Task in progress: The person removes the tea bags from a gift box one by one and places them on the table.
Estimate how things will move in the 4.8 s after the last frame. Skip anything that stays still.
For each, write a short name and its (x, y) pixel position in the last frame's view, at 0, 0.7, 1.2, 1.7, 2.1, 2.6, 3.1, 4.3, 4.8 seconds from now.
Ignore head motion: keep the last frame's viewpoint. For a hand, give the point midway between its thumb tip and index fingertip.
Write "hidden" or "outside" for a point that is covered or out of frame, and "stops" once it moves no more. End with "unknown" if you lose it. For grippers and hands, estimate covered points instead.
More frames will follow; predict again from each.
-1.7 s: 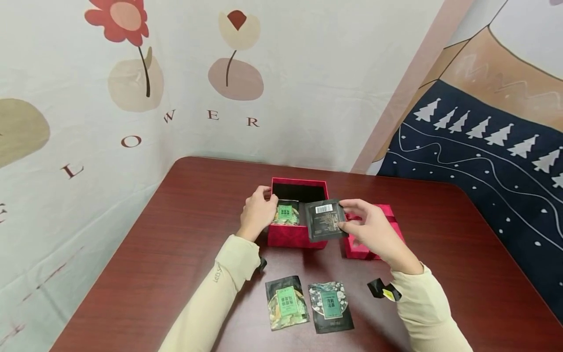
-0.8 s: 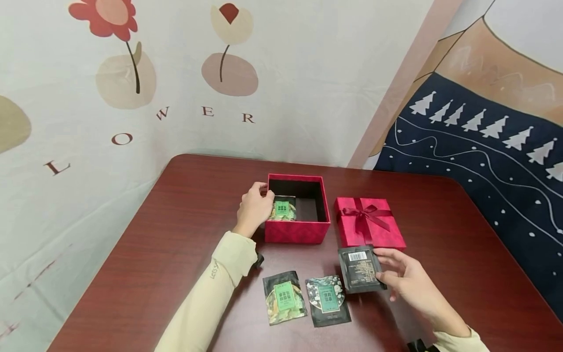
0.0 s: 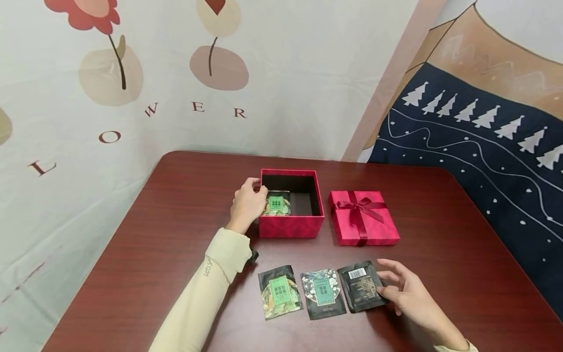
black tea bag with barcode: (362, 286) (359, 286) (351, 287) stops
right hand: (370, 274) (369, 276) (376, 253) (366, 222) (345, 209) (320, 198) (292, 189) (273, 190) (272, 192)

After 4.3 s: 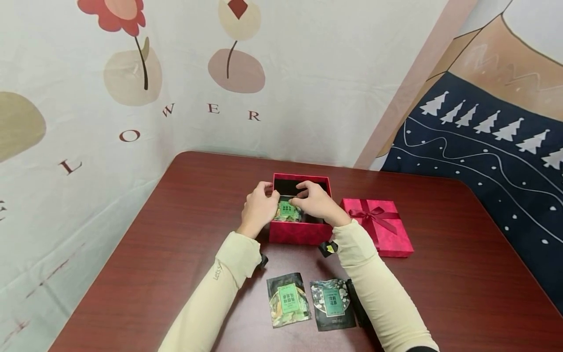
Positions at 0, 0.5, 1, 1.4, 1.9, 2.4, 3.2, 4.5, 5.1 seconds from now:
green and yellow tea bag: (288, 209) (288, 209) (287, 210) (288, 209) (287, 208) (287, 207) (291, 203) (332, 216) (363, 247)
right hand: (285, 194) (284, 196) (282, 197) (283, 195) (282, 196) (282, 199) (289, 193) (335, 209) (367, 239)

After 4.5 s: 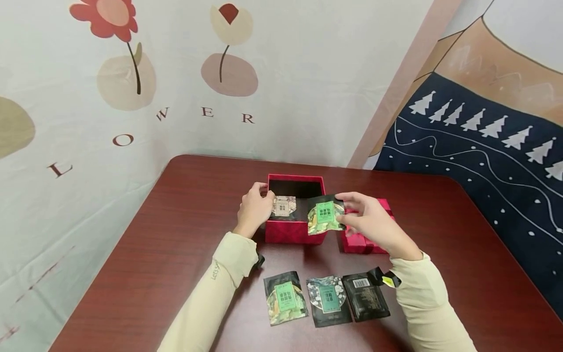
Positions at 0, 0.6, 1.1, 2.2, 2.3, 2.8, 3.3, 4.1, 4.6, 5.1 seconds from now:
green and yellow tea bag: (325, 214) (362, 243) (390, 261) (413, 289) (415, 291) (415, 291) (410, 294) stops
right hand: (329, 208) (361, 236) (384, 254) (411, 279) (411, 281) (414, 277) (415, 267) (357, 215) (330, 198) (301, 191)

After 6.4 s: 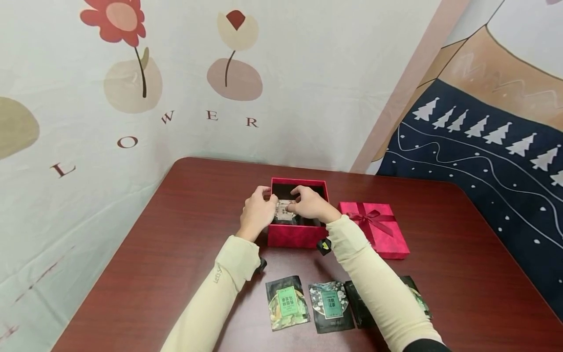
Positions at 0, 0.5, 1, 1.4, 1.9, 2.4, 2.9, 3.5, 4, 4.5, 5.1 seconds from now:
beige and black tea bag: (284, 211) (286, 211) (286, 208) (285, 207) (287, 202) (298, 199) (319, 201) (364, 211) (405, 223) (429, 239) (428, 249)
right hand: (281, 201) (282, 205) (283, 201) (281, 204) (284, 198) (298, 194) (323, 196) (371, 203) (412, 218) (436, 236) (430, 247)

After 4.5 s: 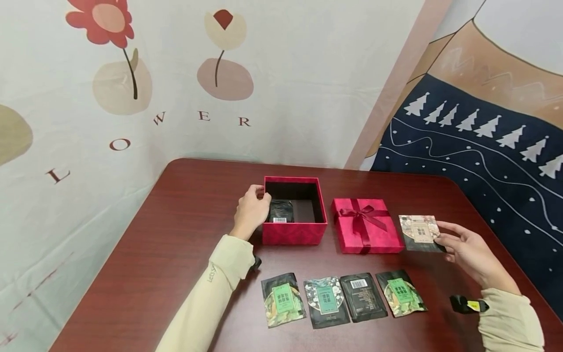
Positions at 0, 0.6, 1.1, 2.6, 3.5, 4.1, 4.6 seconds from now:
beige and black tea bag: (421, 234) (421, 244) (417, 245) hidden (414, 247) stops
right hand: (428, 230) (423, 241) (425, 243) (358, 197) (297, 189) (280, 189) (277, 195)

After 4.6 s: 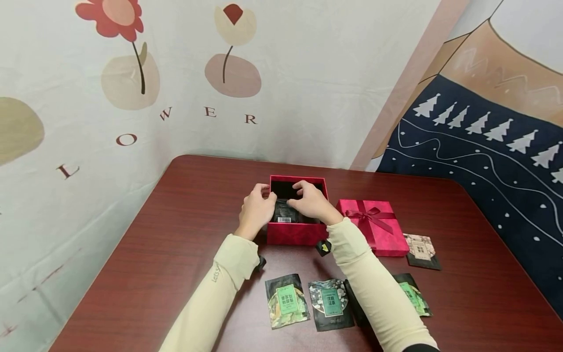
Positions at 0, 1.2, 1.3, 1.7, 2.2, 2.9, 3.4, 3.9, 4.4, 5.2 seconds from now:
black tea bag with barcode: (285, 211) (285, 211) (285, 211) (285, 210) (285, 212) (285, 211) (284, 210) (285, 209) (296, 203) (337, 202)
right hand: (282, 194) (282, 198) (281, 198) (283, 196) (282, 199) (281, 199) (280, 204) (280, 202) (292, 191) (339, 187)

